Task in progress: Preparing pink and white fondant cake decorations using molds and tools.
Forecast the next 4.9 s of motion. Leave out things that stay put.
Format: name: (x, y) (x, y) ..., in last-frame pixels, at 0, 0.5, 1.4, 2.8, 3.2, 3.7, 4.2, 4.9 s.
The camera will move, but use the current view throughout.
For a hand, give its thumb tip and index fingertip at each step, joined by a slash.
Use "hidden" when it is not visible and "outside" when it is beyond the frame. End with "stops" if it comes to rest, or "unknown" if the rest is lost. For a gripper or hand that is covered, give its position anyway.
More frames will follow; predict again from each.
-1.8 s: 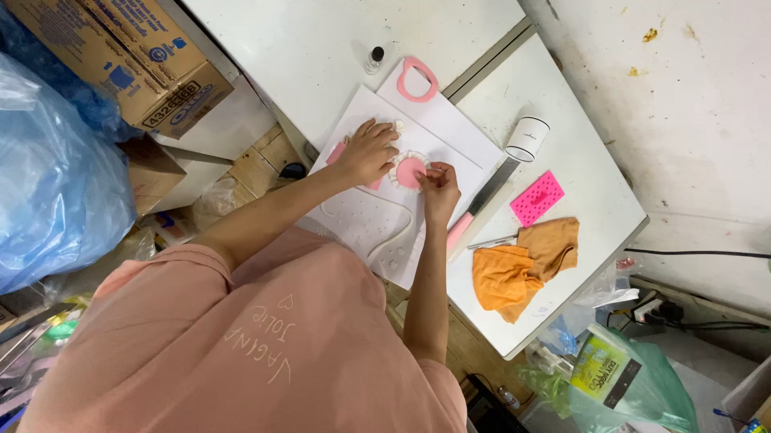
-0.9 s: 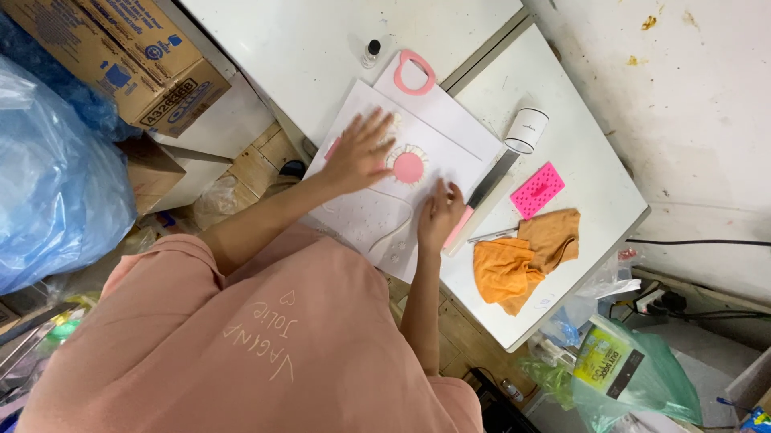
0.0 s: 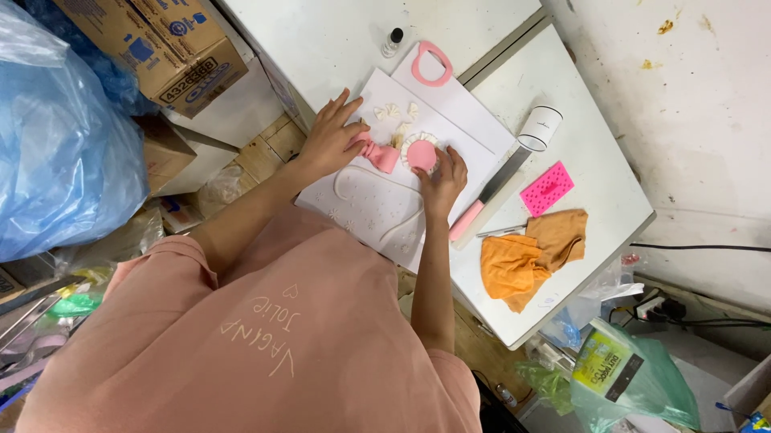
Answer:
pink fondant disc: (422, 155) (418, 155) (427, 165) (526, 194) (517, 188) (508, 211) (492, 203) (433, 144)
white ruffled fondant rosette: (420, 152) (420, 152) (436, 159) (527, 190) (514, 173) (462, 143) (432, 146) (432, 146)
left hand: (362, 144)/(365, 132) (383, 144)/(385, 141) (430, 147)/(441, 144) (526, 143)/(541, 167) (508, 169)/(528, 152) (472, 141)/(478, 126) (422, 136)/(425, 116) (406, 134)/(409, 128)
right hand: (413, 170)/(437, 150) (445, 172)/(451, 167) (434, 167)/(462, 153) (542, 210)/(554, 191) (505, 210)/(539, 188) (512, 220)/(506, 197) (495, 205)/(495, 197) (432, 147)/(450, 135)

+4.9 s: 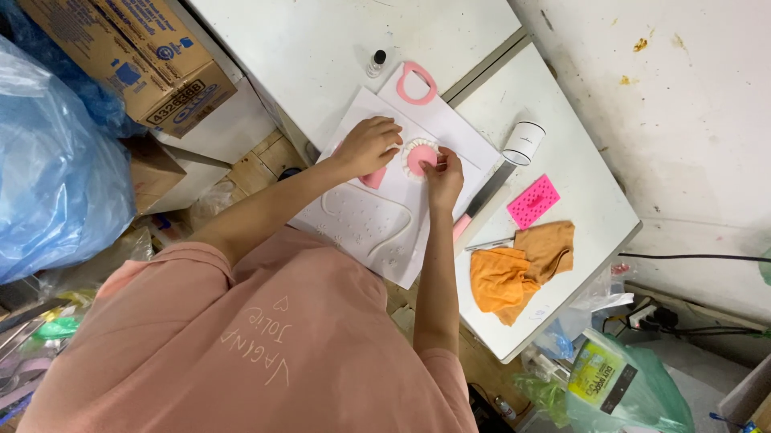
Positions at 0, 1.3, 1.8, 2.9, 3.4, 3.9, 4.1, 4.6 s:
pink fondant disc: (422, 160) (421, 164) (421, 164) (421, 164) (420, 171) (460, 188) stops
left hand: (395, 151)/(397, 145) (392, 155)/(409, 143) (393, 160)/(410, 148) (423, 150)/(419, 138) (424, 151)/(422, 150) (426, 155)/(432, 143) (427, 156)/(433, 145) (420, 158)/(432, 145)
right hand: (421, 163)/(438, 151) (441, 192)/(440, 169) (436, 195)/(438, 170) (417, 178)/(440, 164) (427, 173)/(440, 169) (447, 181)/(471, 168) (419, 170)/(443, 147) (408, 181)/(425, 165)

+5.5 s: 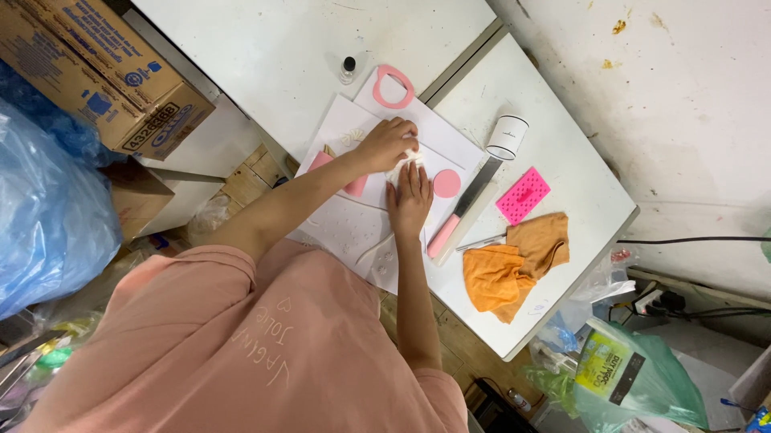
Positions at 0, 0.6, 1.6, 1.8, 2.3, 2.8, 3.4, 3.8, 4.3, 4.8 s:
pink fondant disc: (446, 183) (446, 183) (445, 181) (445, 181) (446, 182) (427, 173) (400, 163) stops
left hand: (405, 157)/(412, 152) (401, 161)/(408, 159) (374, 153)/(382, 152) (384, 173)/(398, 162) (393, 176)/(412, 162) (386, 172)/(403, 143) (375, 166)/(388, 153) (376, 159)/(394, 137) (375, 159)/(395, 141) (377, 166)/(387, 156)
right hand: (390, 185)/(405, 165) (422, 190)/(435, 174) (439, 188)/(447, 188) (423, 174)/(430, 172) (444, 185)/(464, 190) (438, 175)/(458, 169) (406, 164)/(427, 159) (413, 189)/(430, 174) (394, 185)/(414, 168) (405, 179)/(417, 161)

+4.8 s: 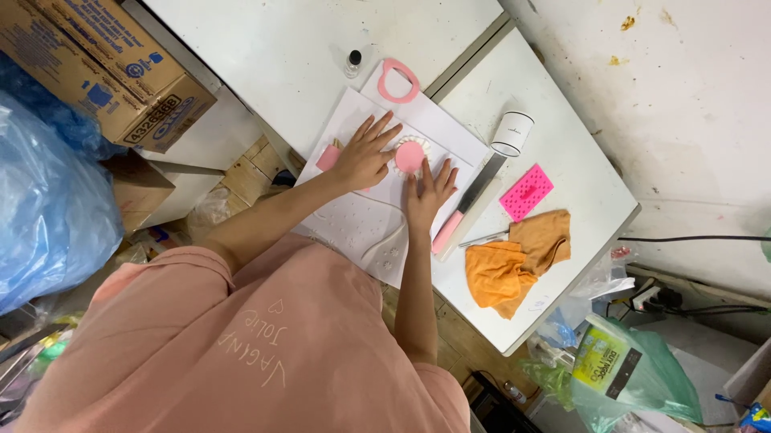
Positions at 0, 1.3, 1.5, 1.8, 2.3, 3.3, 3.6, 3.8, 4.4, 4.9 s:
left hand: (384, 163)/(393, 154) (393, 166)/(400, 156) (389, 166)/(399, 149) (371, 156)/(380, 144) (399, 188)/(415, 151) (354, 123)/(364, 116) (400, 182)/(426, 143) (403, 185)/(428, 144) (401, 185)/(425, 149) (377, 147)/(396, 134)
right hand: (410, 176)/(423, 159) (416, 174)/(428, 160) (428, 180)/(439, 163) (418, 187)/(421, 167) (428, 189)/(435, 174) (425, 201)/(440, 195) (415, 181)/(441, 155) (412, 183)/(437, 156) (411, 182)/(435, 154) (444, 193)/(452, 176)

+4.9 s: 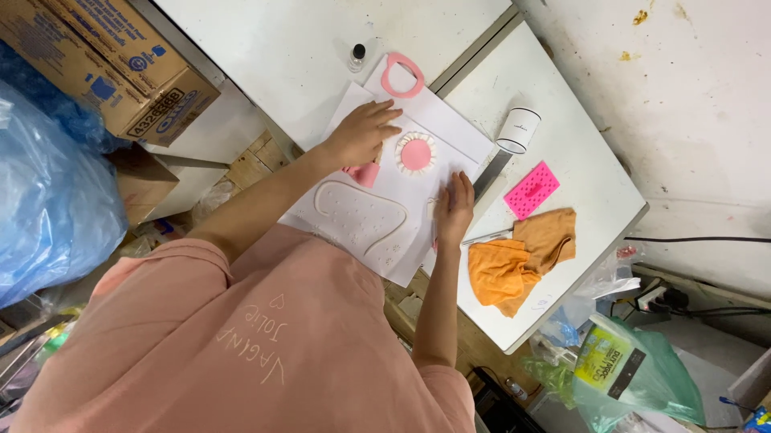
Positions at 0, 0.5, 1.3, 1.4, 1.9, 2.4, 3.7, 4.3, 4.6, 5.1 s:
left hand: (380, 144)/(399, 131) (384, 152)/(397, 131) (430, 143)/(427, 123) (430, 142)/(427, 125) (423, 132)/(420, 129) (434, 124)/(424, 119) (433, 120)/(426, 116) (380, 154)/(386, 143) (399, 164)/(404, 149) (383, 147)/(405, 134)
right hand: (447, 191)/(455, 174) (426, 180)/(440, 160) (409, 178)/(425, 155) (408, 178)/(425, 155) (408, 178)/(426, 154) (409, 178)/(426, 154) (420, 181)/(439, 162) (446, 213)/(452, 198) (447, 213)/(452, 198) (446, 238)/(451, 225)

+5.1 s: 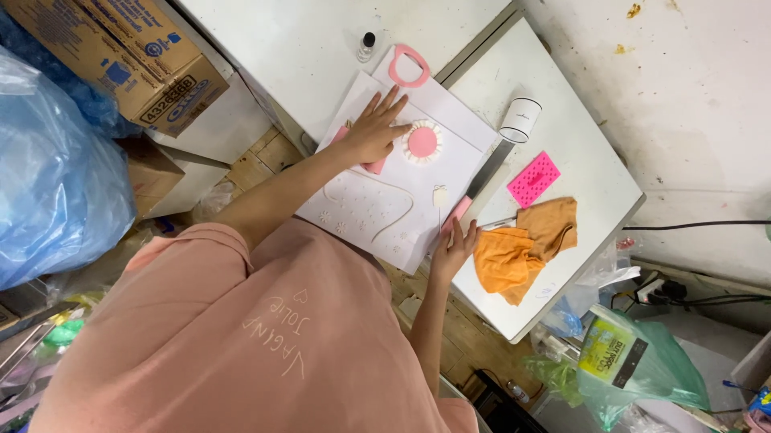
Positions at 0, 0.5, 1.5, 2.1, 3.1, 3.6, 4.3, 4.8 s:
pink fondant disc: (422, 142) (422, 142) (422, 142) (399, 145) (380, 170) (478, 179) (417, 172) (416, 178)
white ruffled fondant rosette: (422, 142) (422, 142) (422, 142) (422, 142) (422, 142) (425, 148) (315, 30) outside
white board with fondant decorations: (387, 173) (387, 173) (387, 173) (387, 173) (370, 185) (379, 190) outside (205, 1)
left hand: (388, 140)/(409, 128) (339, 121)/(348, 113) (352, 138)/(358, 130) (365, 150)/(372, 143) (295, 177)/(303, 181) (284, 167)/(295, 174) (94, 11)/(122, 22) outside/(114, 10)
right hand: (449, 230)/(454, 217) (432, 175)/(446, 168) (403, 151)/(423, 135) (393, 157)/(411, 133) (376, 175)/(389, 157) (486, 181)/(507, 167) (420, 168)/(433, 159) (519, 193)/(523, 203)

